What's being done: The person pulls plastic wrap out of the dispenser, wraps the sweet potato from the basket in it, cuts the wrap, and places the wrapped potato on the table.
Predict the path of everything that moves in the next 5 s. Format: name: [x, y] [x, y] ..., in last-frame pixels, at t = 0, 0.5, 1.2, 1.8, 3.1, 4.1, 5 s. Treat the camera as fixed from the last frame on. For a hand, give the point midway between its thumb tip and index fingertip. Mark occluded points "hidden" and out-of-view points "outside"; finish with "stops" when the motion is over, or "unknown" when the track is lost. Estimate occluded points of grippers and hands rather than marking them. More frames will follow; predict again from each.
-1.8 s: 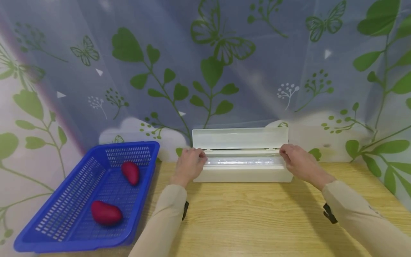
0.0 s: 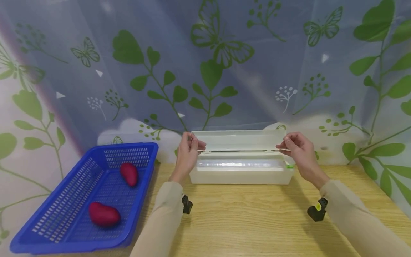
clear plastic wrap: [241, 150] [241, 147] [241, 145] [241, 142] [240, 137] [241, 133] [242, 128]
left hand: [197, 139] [197, 135] [196, 131] [195, 126] [190, 118] [188, 111] [187, 103]
right hand: [279, 139] [282, 135] [287, 131] [290, 126] [298, 117] [302, 111] [306, 104]

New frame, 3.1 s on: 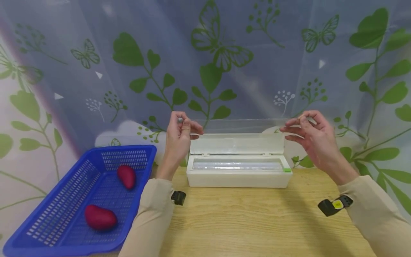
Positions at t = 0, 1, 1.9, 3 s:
clear plastic wrap: [240, 140] [241, 136] [242, 131] [243, 129]
left hand: [189, 120] [188, 113] [186, 105] [185, 103]
right hand: [296, 120] [300, 115] [304, 108] [315, 105]

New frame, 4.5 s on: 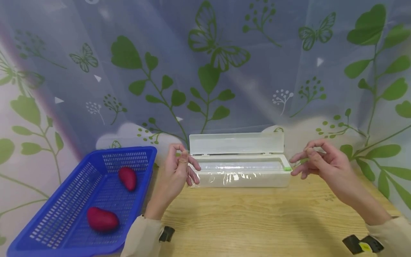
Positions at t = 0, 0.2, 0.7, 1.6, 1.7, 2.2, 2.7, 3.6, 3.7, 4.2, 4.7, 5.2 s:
clear plastic wrap: [241, 170] [242, 172] [243, 186] [243, 192] [242, 196] [241, 204] [241, 210] [242, 217] stops
left hand: [189, 151] [190, 151] [197, 168] [197, 180] [198, 188] [199, 216] [199, 231] [195, 243] [195, 247] [201, 237] [206, 235] [205, 222]
right hand: [301, 152] [298, 152] [294, 174] [295, 186] [296, 198] [297, 222] [302, 239] unknown

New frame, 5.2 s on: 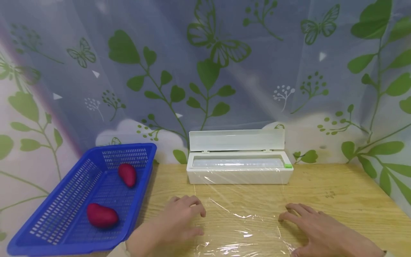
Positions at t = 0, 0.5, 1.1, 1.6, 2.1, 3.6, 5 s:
red sweet potato: [127, 175] [127, 175] [127, 175] [127, 175] [127, 175] [130, 178] [127, 161]
left hand: [204, 219] [200, 187] [180, 156] [165, 149] [154, 149] [135, 176] [130, 161]

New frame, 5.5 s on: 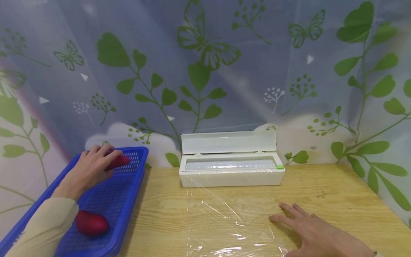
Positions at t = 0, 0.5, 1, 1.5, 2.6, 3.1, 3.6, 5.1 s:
red sweet potato: [118, 161] [123, 157] [137, 153] [147, 153] [168, 152] [175, 153] [185, 157] [221, 189]
left hand: [123, 161] [130, 157] [142, 153] [153, 154] [173, 152] [179, 153] [189, 157] [222, 186]

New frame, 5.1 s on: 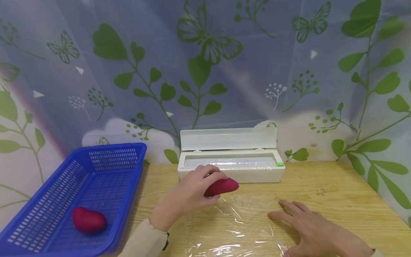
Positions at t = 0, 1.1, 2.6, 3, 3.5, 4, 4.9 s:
clear plastic wrap: [232, 216] [232, 216] [232, 216] [232, 216] [236, 214] [237, 209] [237, 206]
red sweet potato: [220, 186] [233, 204] [231, 211] stops
left hand: [222, 183] [234, 201] [197, 247] [193, 247] [190, 247] [193, 221] [189, 216]
right hand: [271, 227] [271, 229] [279, 232] [284, 247] [286, 253] [284, 252] [288, 231]

